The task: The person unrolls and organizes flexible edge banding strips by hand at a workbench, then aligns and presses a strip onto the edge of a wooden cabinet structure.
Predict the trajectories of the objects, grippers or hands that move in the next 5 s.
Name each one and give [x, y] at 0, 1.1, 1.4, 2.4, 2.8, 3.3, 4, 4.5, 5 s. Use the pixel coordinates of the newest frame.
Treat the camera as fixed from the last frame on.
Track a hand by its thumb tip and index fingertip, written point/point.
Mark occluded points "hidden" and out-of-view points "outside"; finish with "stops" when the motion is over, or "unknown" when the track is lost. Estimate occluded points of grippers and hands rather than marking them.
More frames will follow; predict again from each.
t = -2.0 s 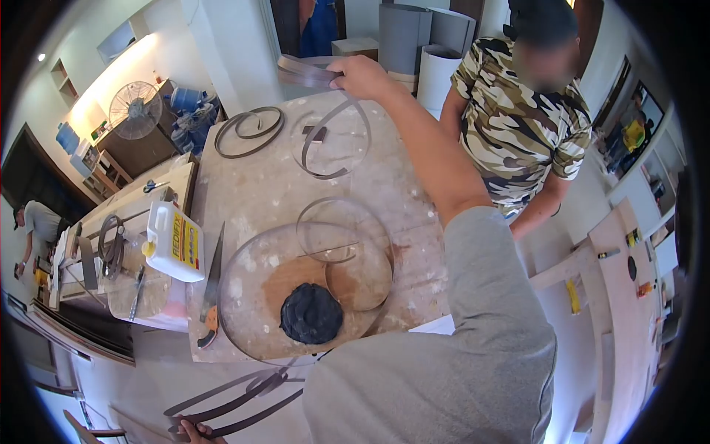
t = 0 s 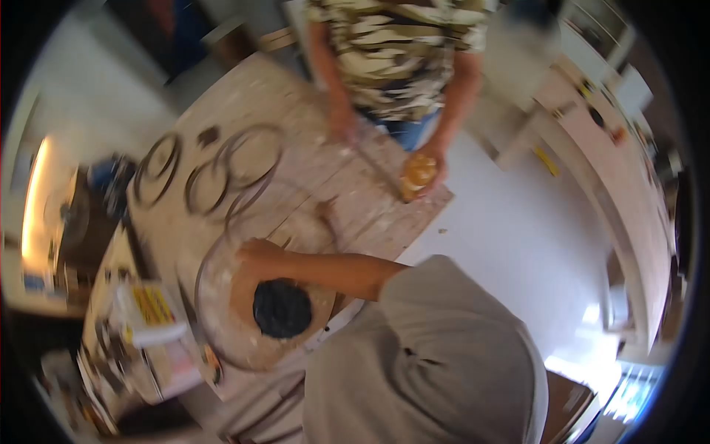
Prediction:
long brown edge banding strips: [264, 413] outside outside [163, 329] [213, 302] [239, 303] [243, 305] [223, 300] [250, 284]
left hand: [231, 441]/[229, 434] [314, 434]/[305, 429] [330, 414]/[326, 412] [240, 401]/[233, 398] [264, 323]/[261, 323] [276, 381]/[257, 388] [272, 376]/[263, 374] [214, 367]/[202, 364] [252, 339]/[255, 341]
right hand: [247, 295]/[243, 287] outside unknown

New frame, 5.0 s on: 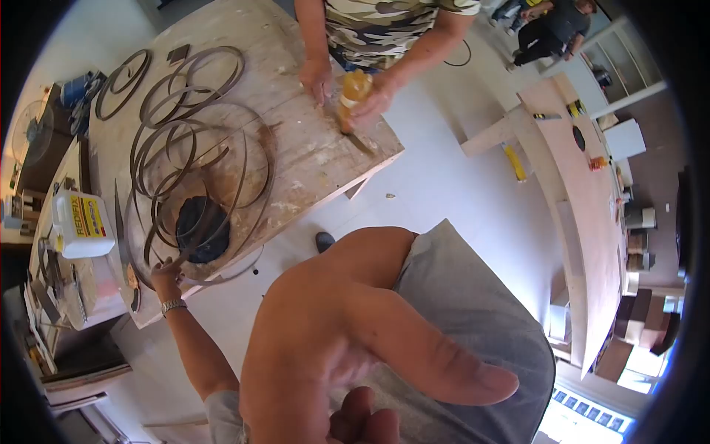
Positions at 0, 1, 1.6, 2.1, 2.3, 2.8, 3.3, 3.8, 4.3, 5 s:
long brown edge banding strips: [177, 200] [175, 205] [191, 211] [165, 224] [170, 210] [181, 199] [172, 207] [173, 210] [172, 208] [172, 202]
left hand: [169, 259]/[172, 261] [133, 257]/[130, 252] [164, 324]/[155, 316] [171, 310]/[172, 310] [171, 287]/[171, 285] [183, 272]/[170, 265] [182, 276]/[166, 272] [154, 287]/[141, 284] [133, 285]/[121, 280] [119, 293]/[116, 292]
right hand: [490, 407]/outside [253, 317]/[250, 306] [187, 321]/[188, 315] [125, 240]/[124, 233] [136, 199]/[130, 197] [217, 269]/[223, 265] [204, 266]/[213, 260] [179, 279]/[181, 273] [150, 293]/[154, 289] [148, 268]/[154, 269]

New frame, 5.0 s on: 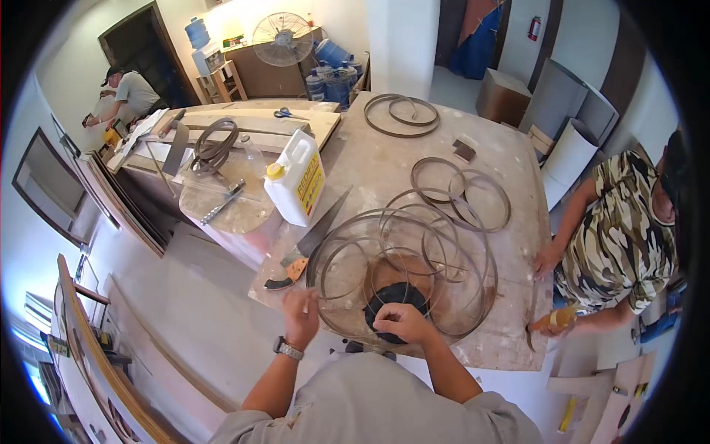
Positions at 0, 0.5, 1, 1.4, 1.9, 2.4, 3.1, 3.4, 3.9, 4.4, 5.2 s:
long brown edge banding strips: [388, 264] [394, 286] stops
coiled brown edge banding roll: [215, 144] [215, 144] [213, 142] [200, 143] [150, 82] [418, 410] outside outside outside [601, 413] [631, 294]
left hand: [313, 295]/[312, 292] [225, 193]/[219, 184] [223, 154]/[216, 141] [203, 144]/[204, 142] [137, 86]/[131, 82] [395, 408]/[407, 391] outside outside outside [598, 421]/[599, 416] [636, 290]/[634, 288]
right hand: [378, 322]/[379, 325] [408, 291]/[410, 292] [401, 303]/[403, 308] [394, 309]/[396, 313] [407, 374]/[406, 375] outside outside outside outside [594, 420]/[593, 417] [640, 310]/[637, 310]

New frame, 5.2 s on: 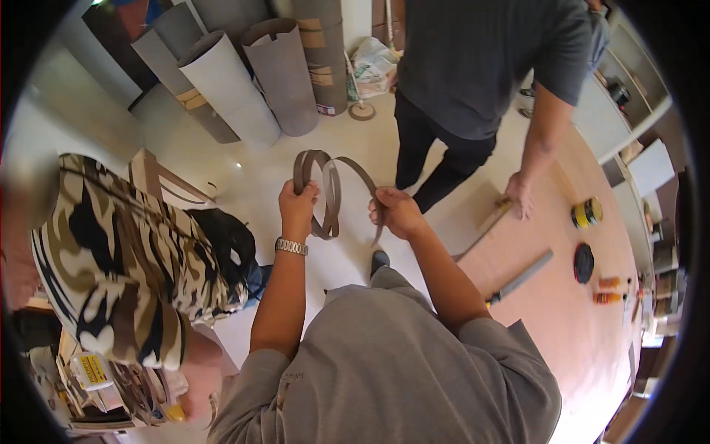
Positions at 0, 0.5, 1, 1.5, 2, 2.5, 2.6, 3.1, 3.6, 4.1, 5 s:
coiled brown edge banding roll: [319, 193] [247, 151] [208, 117] [164, 96] [138, 115] [118, 145] [111, 149] [110, 179] [147, 185] [148, 190] [96, 182]
curled brown edge banding strip: hidden [187, 234] [187, 234] [187, 234] [187, 234] [187, 234] [187, 234] [187, 234] [187, 234] [177, 229] [56, 193]
left hand: [314, 182]/[310, 183] [242, 148]/[242, 153] [210, 128]/[209, 132] [172, 105]/[170, 108] [142, 118]/[141, 122] [121, 137]/[121, 142] [116, 140]/[116, 145] [110, 171]/[112, 175] [144, 171]/[145, 175] [144, 176]/[144, 180] [96, 177]/[99, 181]
right hand: [379, 190]/[373, 195] [278, 116]/[273, 120] [248, 58]/[245, 59] [158, 70]/[154, 75] [127, 98]/[129, 98] [117, 133]/[116, 135] [112, 141]/[110, 143] [112, 169]/[110, 175] [149, 196]/[151, 196] [157, 205]/[158, 206] [50, 186]/[49, 189]

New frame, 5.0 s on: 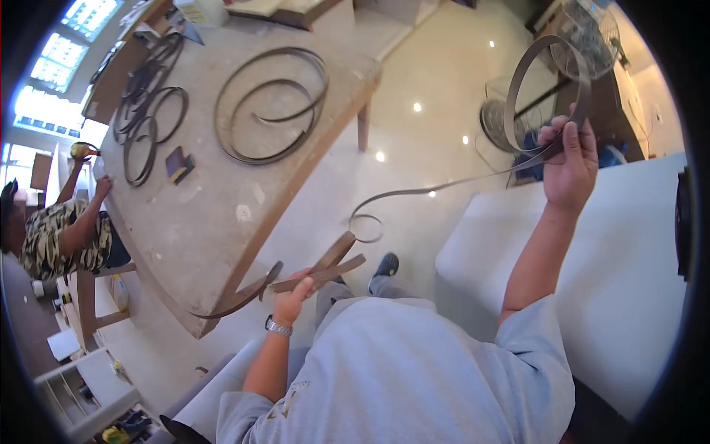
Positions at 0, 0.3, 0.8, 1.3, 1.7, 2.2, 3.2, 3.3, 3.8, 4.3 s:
coiled brown edge banding roll: [327, 264] [269, 225] [166, 83] [166, 95] [173, 92] [236, 11] [260, 53] [248, 44] [290, 31] [286, 28]
curled brown edge banding strip: [532, 128] [574, 51] hidden [572, 11] [515, 46] [528, 89] [502, 94] [500, 85] [555, 70] [556, 30]
left hand: [307, 281]/[310, 272] [200, 286]/[210, 258] [141, 128]/[139, 108] [131, 145]/[131, 125] [142, 134]/[138, 119] [246, 41]/[232, 30] [266, 56]/[261, 52] [247, 46]/[242, 44] [258, 51]/[251, 39] [235, 45]/[227, 39]
right hand: [571, 126]/[568, 110] [622, 45]/[609, 26] unknown

